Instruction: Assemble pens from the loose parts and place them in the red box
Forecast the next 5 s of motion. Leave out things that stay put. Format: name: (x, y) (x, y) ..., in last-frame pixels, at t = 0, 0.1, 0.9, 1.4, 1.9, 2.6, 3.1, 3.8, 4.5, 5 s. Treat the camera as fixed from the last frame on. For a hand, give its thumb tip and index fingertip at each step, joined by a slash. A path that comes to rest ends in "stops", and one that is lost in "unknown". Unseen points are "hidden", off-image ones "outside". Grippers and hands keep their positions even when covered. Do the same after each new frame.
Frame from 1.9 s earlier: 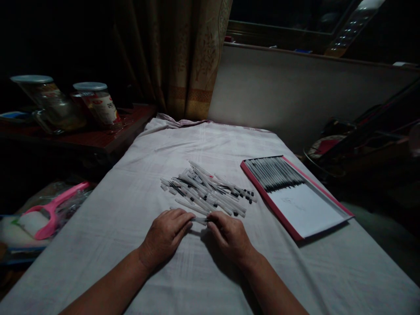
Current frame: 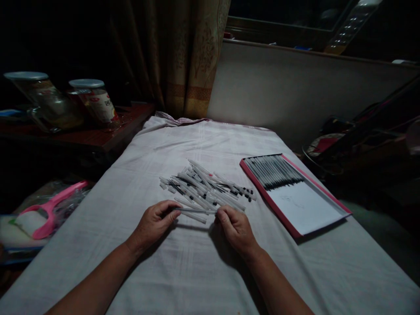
translucent gel pen: (196, 211) (198, 211) (196, 206) (195, 211) (196, 213) (196, 214) (195, 213) (194, 212) (195, 222) (195, 219)
clear pen cap: hidden hidden hidden hidden hidden (175, 211) (166, 205) (170, 205) (178, 219) (177, 215)
left hand: (180, 211)/(181, 210) (181, 212)/(182, 211) (170, 194)/(171, 191) (174, 212)/(179, 207) (174, 214)/(179, 209) (175, 214)/(181, 207) (171, 203)/(171, 202) (175, 205)/(174, 203) (185, 221)/(182, 217) (184, 218)/(181, 214)
right hand: (218, 212)/(214, 218) (214, 215)/(209, 211) (216, 212)/(211, 212) (216, 216)/(210, 215) (217, 217)/(211, 216) (218, 218)/(212, 218) (217, 218)/(211, 217) (215, 219)/(208, 217) (210, 225)/(203, 228) (206, 224)/(202, 230)

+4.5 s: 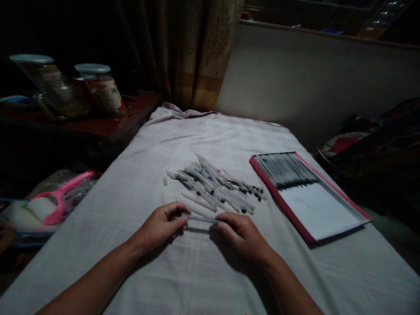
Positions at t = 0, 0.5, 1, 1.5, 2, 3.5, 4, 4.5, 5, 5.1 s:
translucent gel pen: (203, 220) (202, 216) (223, 191) hidden hidden hidden hidden hidden hidden hidden
black ink refill: hidden hidden hidden hidden hidden hidden (215, 176) (195, 189) hidden hidden
left hand: (192, 218)/(189, 213) (191, 215)/(188, 210) (190, 207)/(185, 192) (179, 200)/(182, 194) (178, 197)/(180, 193) (167, 195)/(170, 188) (164, 195)/(170, 189) (165, 195)/(171, 190) (169, 199)/(176, 192) (169, 199)/(175, 191)
right hand: (218, 223)/(211, 226) (214, 222)/(209, 227) (242, 199)/(235, 197) (277, 169)/(275, 170) (250, 171)/(245, 169) (197, 188)/(196, 187) (216, 192)/(209, 186) (216, 185)/(206, 191) (201, 198)/(193, 182) (209, 192)/(199, 184)

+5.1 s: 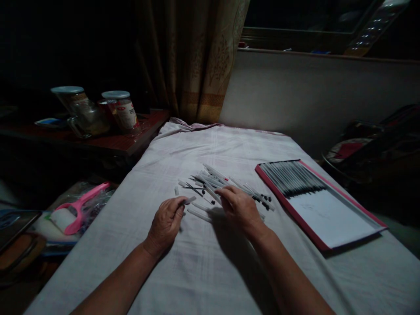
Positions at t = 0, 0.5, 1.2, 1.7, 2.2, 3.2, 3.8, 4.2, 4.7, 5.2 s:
translucent pen barrel: (185, 202) (192, 206) (202, 211) (205, 213) (205, 215) (205, 215) (206, 216) (207, 218) (211, 223) (216, 231)
black pen end plug: (213, 202) (219, 201) (218, 212) hidden hidden hidden hidden hidden hidden hidden
left hand: (182, 207)/(188, 200) (187, 209)/(194, 202) (195, 217)/(203, 209) (196, 220)/(204, 211) (197, 221)/(205, 213) (197, 221)/(204, 214) (197, 221)/(205, 215) (198, 223)/(206, 216) (201, 228)/(209, 220) (210, 232)/(217, 225)
right hand: (220, 200)/(210, 193) (218, 203)/(214, 201) (218, 216)/(212, 212) (217, 217)/(213, 218) (218, 220)/(215, 222) (219, 220)/(215, 221) (218, 221)/(215, 222) (218, 222)/(217, 226) (220, 225)/(220, 233) (223, 233)/(217, 228)

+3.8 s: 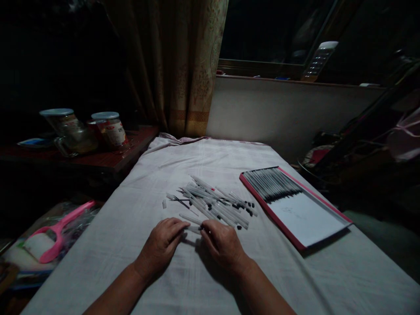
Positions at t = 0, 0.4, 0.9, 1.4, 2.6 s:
translucent pen barrel: (192, 227) (194, 229) (197, 233) (202, 241) (214, 222)
clear pen cap: (164, 204) (164, 204) (164, 204) (164, 204) (178, 212)
left hand: (184, 233)/(191, 226) (184, 235)/(192, 227) (188, 239)/(196, 231) (196, 243)/(203, 235) (179, 213)/(180, 210)
right hand: (203, 231)/(201, 232) (203, 232)/(203, 236) (205, 235)/(207, 244) (209, 243)/(203, 238) (236, 232)/(229, 231)

